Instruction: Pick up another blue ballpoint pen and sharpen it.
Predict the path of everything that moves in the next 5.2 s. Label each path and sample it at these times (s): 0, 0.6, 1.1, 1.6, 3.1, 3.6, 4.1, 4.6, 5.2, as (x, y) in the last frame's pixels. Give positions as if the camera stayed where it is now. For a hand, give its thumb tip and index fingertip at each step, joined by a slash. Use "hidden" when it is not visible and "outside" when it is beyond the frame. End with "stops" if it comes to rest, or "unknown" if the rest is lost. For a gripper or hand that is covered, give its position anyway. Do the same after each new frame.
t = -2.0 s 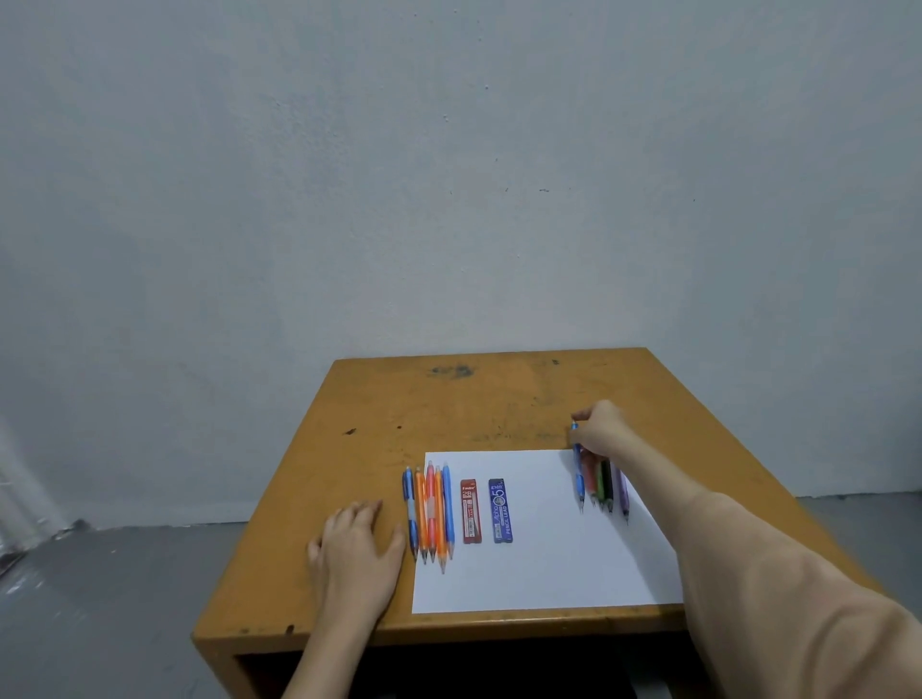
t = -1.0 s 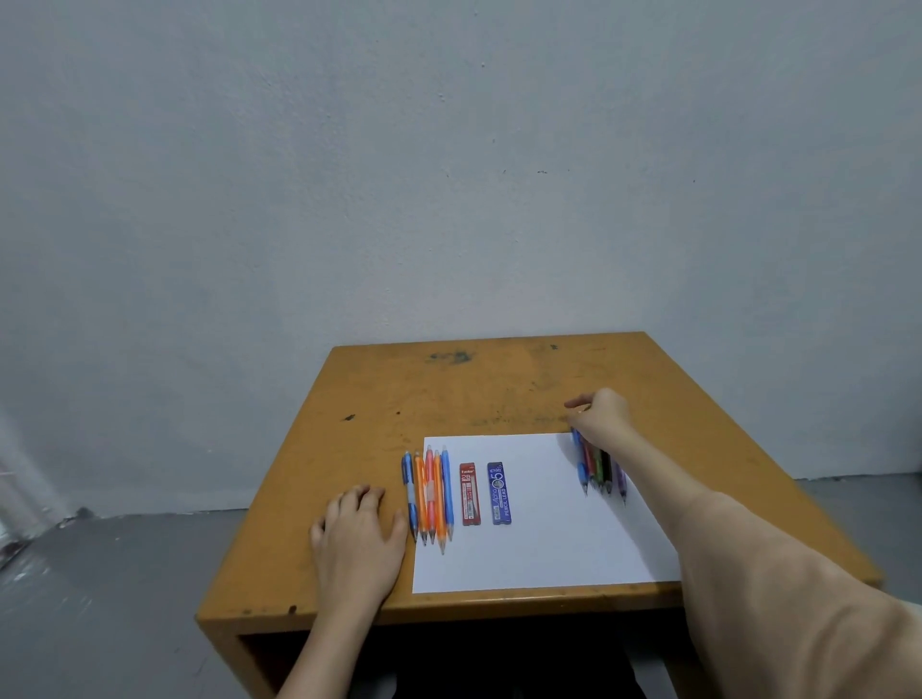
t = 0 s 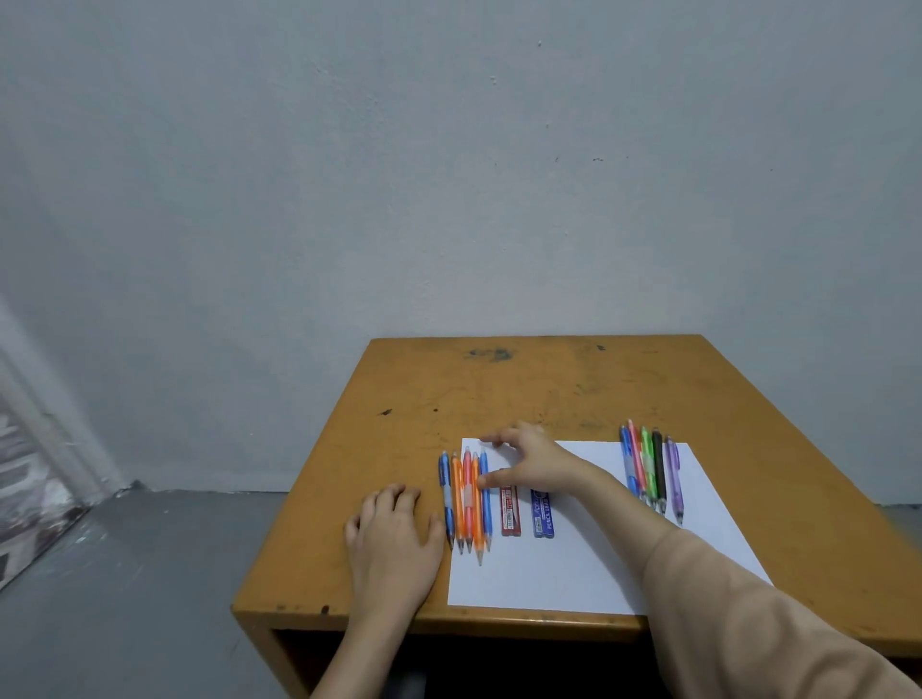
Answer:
light blue mechanical pencil: (486, 500) (490, 499) (494, 485) (504, 463) (535, 500) (532, 499) (493, 477) (496, 481) (496, 485)
small clear pencil cap: hidden hidden (499, 432) (525, 402) (583, 483) (579, 482) (572, 462) (560, 485) (557, 490)
left hand: (438, 500)/(417, 472) (439, 499)/(418, 474) (440, 500)/(418, 472) (439, 498)/(418, 472) (499, 528)/(492, 502) (492, 523)/(486, 503) (463, 499)/(453, 481) stops
right hand: (476, 476)/(482, 434) (484, 479)/(484, 442) (496, 440)/(495, 431) (519, 414)/(517, 397) (583, 482)/(577, 473) (586, 478)/(581, 472) (574, 461)/(571, 462) (563, 475)/(561, 475) (557, 478)/(558, 477)

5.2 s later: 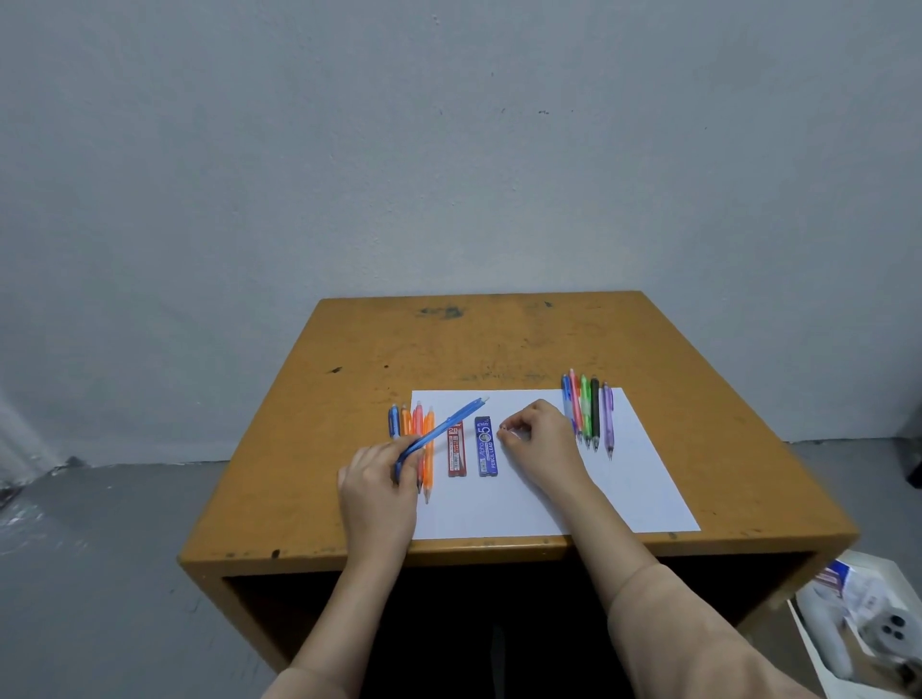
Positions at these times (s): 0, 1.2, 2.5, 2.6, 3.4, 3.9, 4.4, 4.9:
light blue mechanical pencil: (441, 428) (465, 438) (443, 433) (443, 434) (442, 422) (445, 423) (505, 394) (529, 437)
left hand: (415, 449)/(407, 429) (426, 457)/(427, 439) (414, 453)/(411, 432) (416, 451)/(413, 432) (426, 452)/(419, 433) (433, 462)/(427, 439) (440, 449)/(429, 430) (393, 430)/(373, 411)
right hand: (501, 423)/(503, 423) (509, 419)/(507, 413) (519, 423)/(513, 426) (518, 423)/(513, 426) (483, 396)/(494, 371) (456, 408)/(487, 375) (519, 373)/(543, 335) (535, 410)/(533, 375)

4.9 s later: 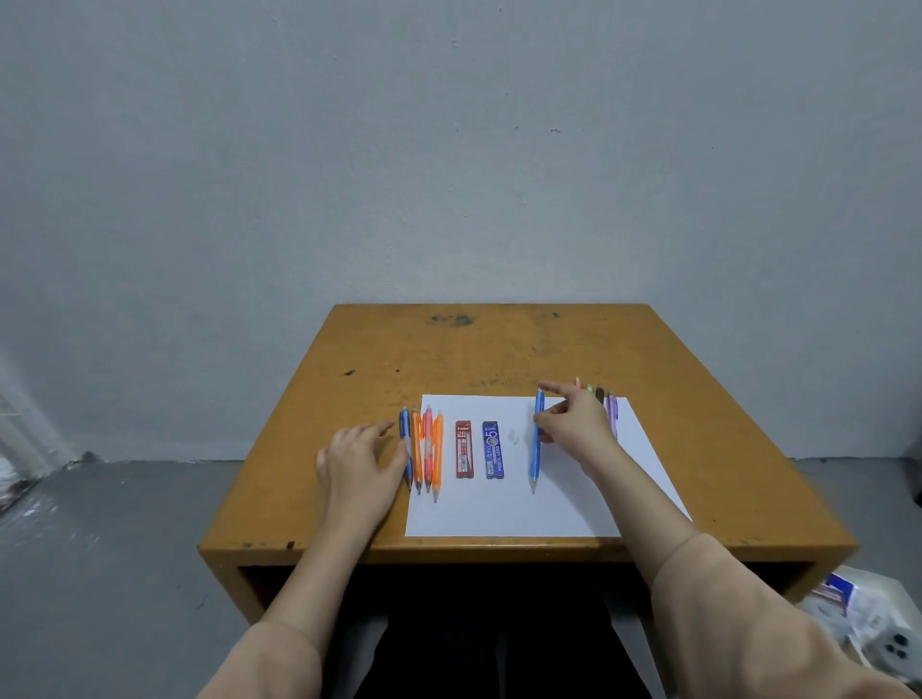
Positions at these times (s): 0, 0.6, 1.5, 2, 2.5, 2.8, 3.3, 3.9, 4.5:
light blue mechanical pencil: (536, 440) (529, 456) stops
blue lead refill case: (493, 450) (493, 450) (493, 450) (493, 450) (493, 450) (492, 447) (486, 430) (484, 415) (482, 430)
left hand: (404, 431)/(386, 413) (403, 440)/(376, 417) (399, 445)/(379, 424) (400, 444)/(381, 423) (399, 444)/(382, 422) (400, 444)/(381, 423) (400, 444)/(381, 421) (448, 443)/(444, 425) (472, 442)/(477, 420)
right hand: (542, 416)/(540, 383) (534, 431)/(535, 410) (551, 413)/(540, 404) (506, 410)/(498, 400) (476, 454)/(470, 406) (479, 463)/(472, 406) (479, 408)/(468, 394) (499, 392)/(497, 373) (501, 419)/(502, 398)

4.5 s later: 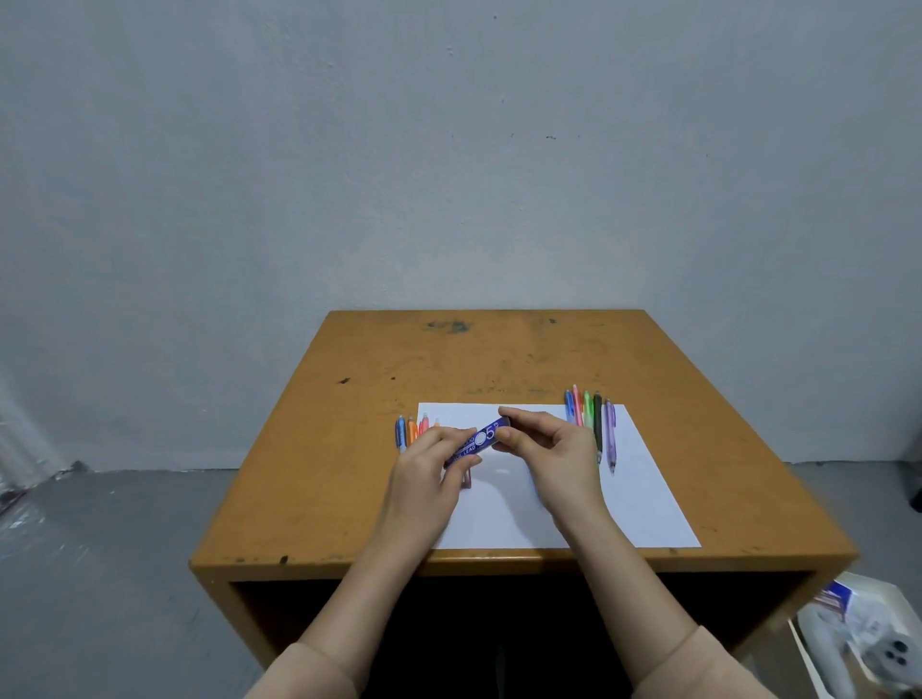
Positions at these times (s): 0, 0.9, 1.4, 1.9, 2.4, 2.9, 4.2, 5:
blue lead refill case: (480, 440) (489, 435) (496, 428) (505, 396) (490, 407) (490, 407) (501, 408) (506, 417)
left hand: (469, 452)/(474, 430) (480, 456)/(478, 432) (486, 453)/(478, 424) (451, 403)/(483, 412) (430, 402)/(493, 419) (435, 403)/(495, 419) (457, 428)/(458, 428) (448, 414)/(448, 411)
right hand: (499, 429)/(499, 408) (515, 396)/(495, 407) (490, 434)/(494, 414) (514, 400)/(495, 374) (531, 402)/(484, 378) (526, 395)/(482, 389) (528, 412)/(495, 388) (522, 423)/(499, 395)

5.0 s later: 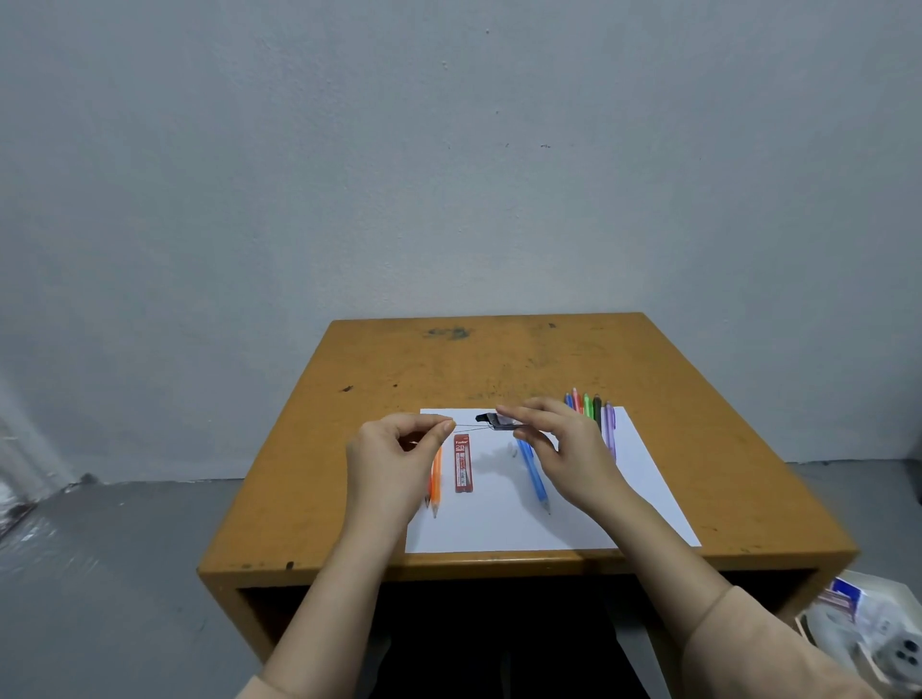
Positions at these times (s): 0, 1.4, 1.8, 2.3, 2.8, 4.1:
blue lead refill case: (506, 421) (522, 412) (515, 417) (520, 423) (508, 413) (480, 462)
thin pencil lead: (471, 425) (434, 449) (434, 453) (433, 452) (429, 451) (425, 451)
left hand: (447, 419)/(447, 416) (412, 454)/(414, 450) (413, 458)/(412, 454) (411, 459)/(412, 455) (403, 458)/(405, 455) (402, 460)/(403, 457)
right hand: (521, 426)/(498, 399) (517, 425)/(519, 377) (505, 423)/(512, 381) (509, 416)/(509, 384) (508, 405)/(506, 374) (474, 444)/(471, 426)

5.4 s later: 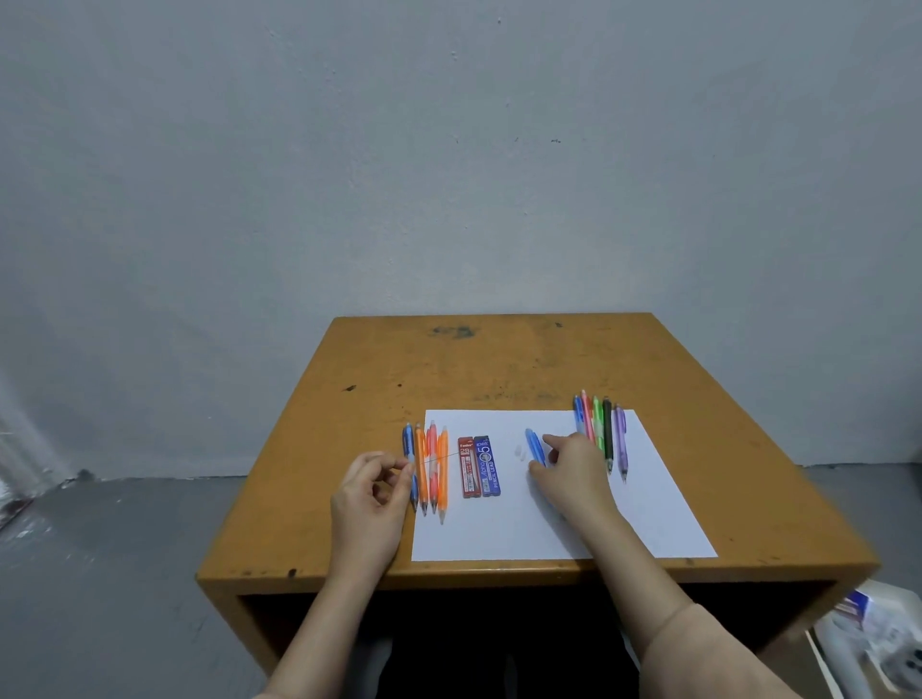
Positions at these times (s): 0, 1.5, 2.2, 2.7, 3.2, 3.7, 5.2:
light blue mechanical pencil: (540, 457) (520, 463) (517, 464) (515, 468) (509, 471) stops
right hand: (534, 455)/(547, 425) (496, 455)/(486, 444) (491, 460)/(472, 454) (487, 466)/(467, 454) (484, 474)/(469, 459) stops

